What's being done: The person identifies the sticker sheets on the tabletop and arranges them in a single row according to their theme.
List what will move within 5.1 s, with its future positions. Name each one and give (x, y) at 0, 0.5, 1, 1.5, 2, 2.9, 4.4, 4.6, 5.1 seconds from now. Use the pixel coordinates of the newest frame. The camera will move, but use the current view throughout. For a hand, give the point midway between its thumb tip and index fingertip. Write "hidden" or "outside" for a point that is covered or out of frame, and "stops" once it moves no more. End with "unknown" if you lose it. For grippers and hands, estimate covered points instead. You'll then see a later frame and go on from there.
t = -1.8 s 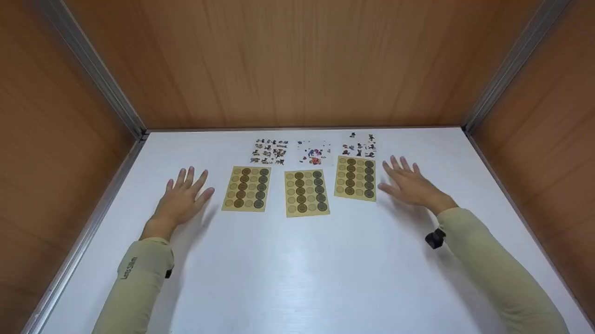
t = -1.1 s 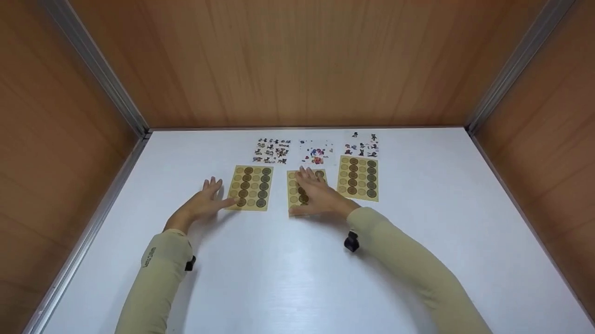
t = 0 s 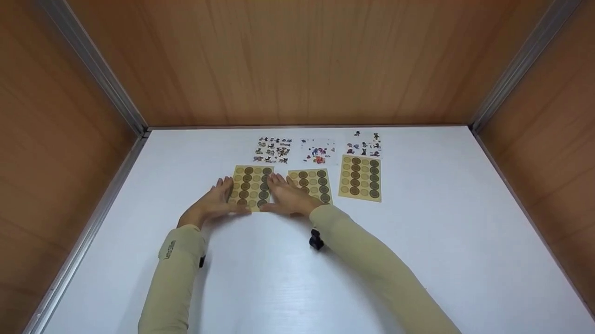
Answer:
tan sheet of round stickers: (250, 188) (248, 190) (248, 189) (251, 190) (250, 190) (248, 188) (205, 215) stops
left hand: (236, 193) (236, 195) (236, 195) (238, 196) (239, 196) (234, 191) (186, 205) stops
right hand: (260, 193) (259, 195) (259, 194) (262, 188) (260, 191) (249, 185) (223, 206) (223, 209) (220, 216)

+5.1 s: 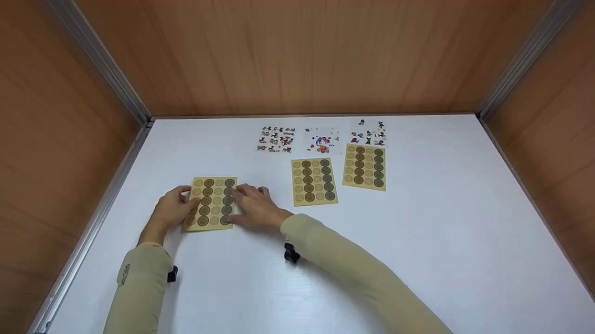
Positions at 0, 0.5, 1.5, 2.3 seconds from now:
left hand: (189, 195) (191, 197) (190, 198) (229, 180)
right hand: (224, 204) (225, 207) (220, 209) (263, 185)

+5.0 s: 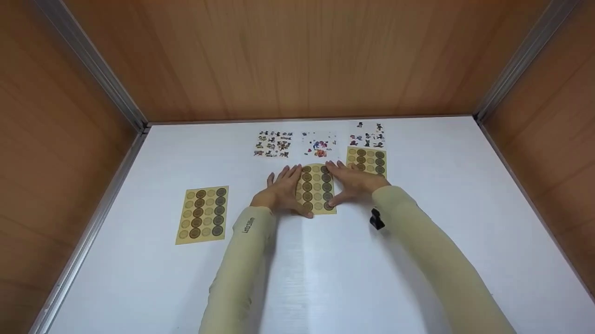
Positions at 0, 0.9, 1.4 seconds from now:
left hand: (303, 189) (301, 184) (302, 168)

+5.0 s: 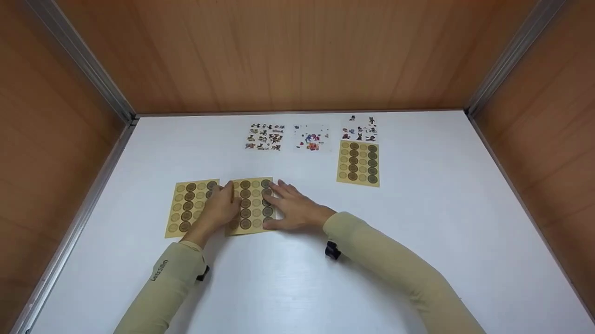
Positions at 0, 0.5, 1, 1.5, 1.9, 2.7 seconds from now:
left hand: (230, 189) (234, 196) (232, 199) (232, 199) (231, 198) (287, 173)

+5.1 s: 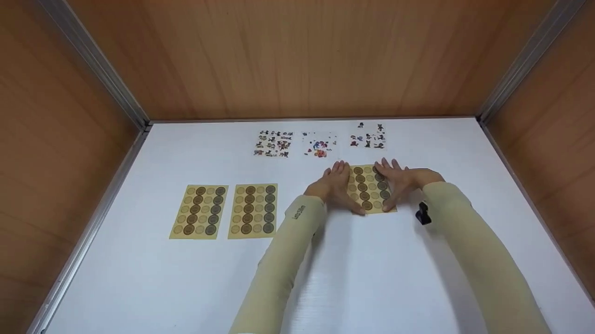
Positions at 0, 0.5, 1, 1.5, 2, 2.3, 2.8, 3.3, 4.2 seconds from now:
right hand: (375, 185) (375, 180) (375, 179) (374, 179) (374, 178) (375, 178) (374, 177) (374, 171) (373, 165)

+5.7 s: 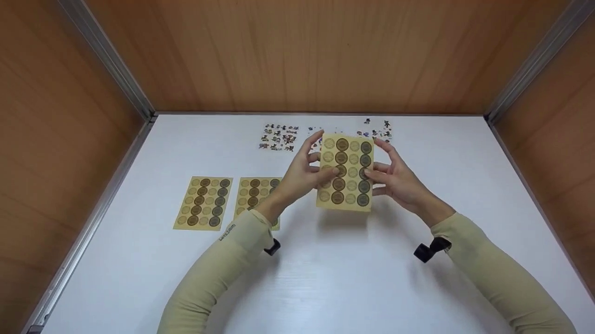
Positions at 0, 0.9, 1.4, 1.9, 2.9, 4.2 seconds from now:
tan sheet of round stickers: (346, 172) (316, 205) (313, 205) stops
left hand: (327, 151) (295, 185) (291, 186) (289, 187) (304, 209) (306, 219)
right hand: (365, 155) (332, 189) (324, 201) (325, 211) unknown

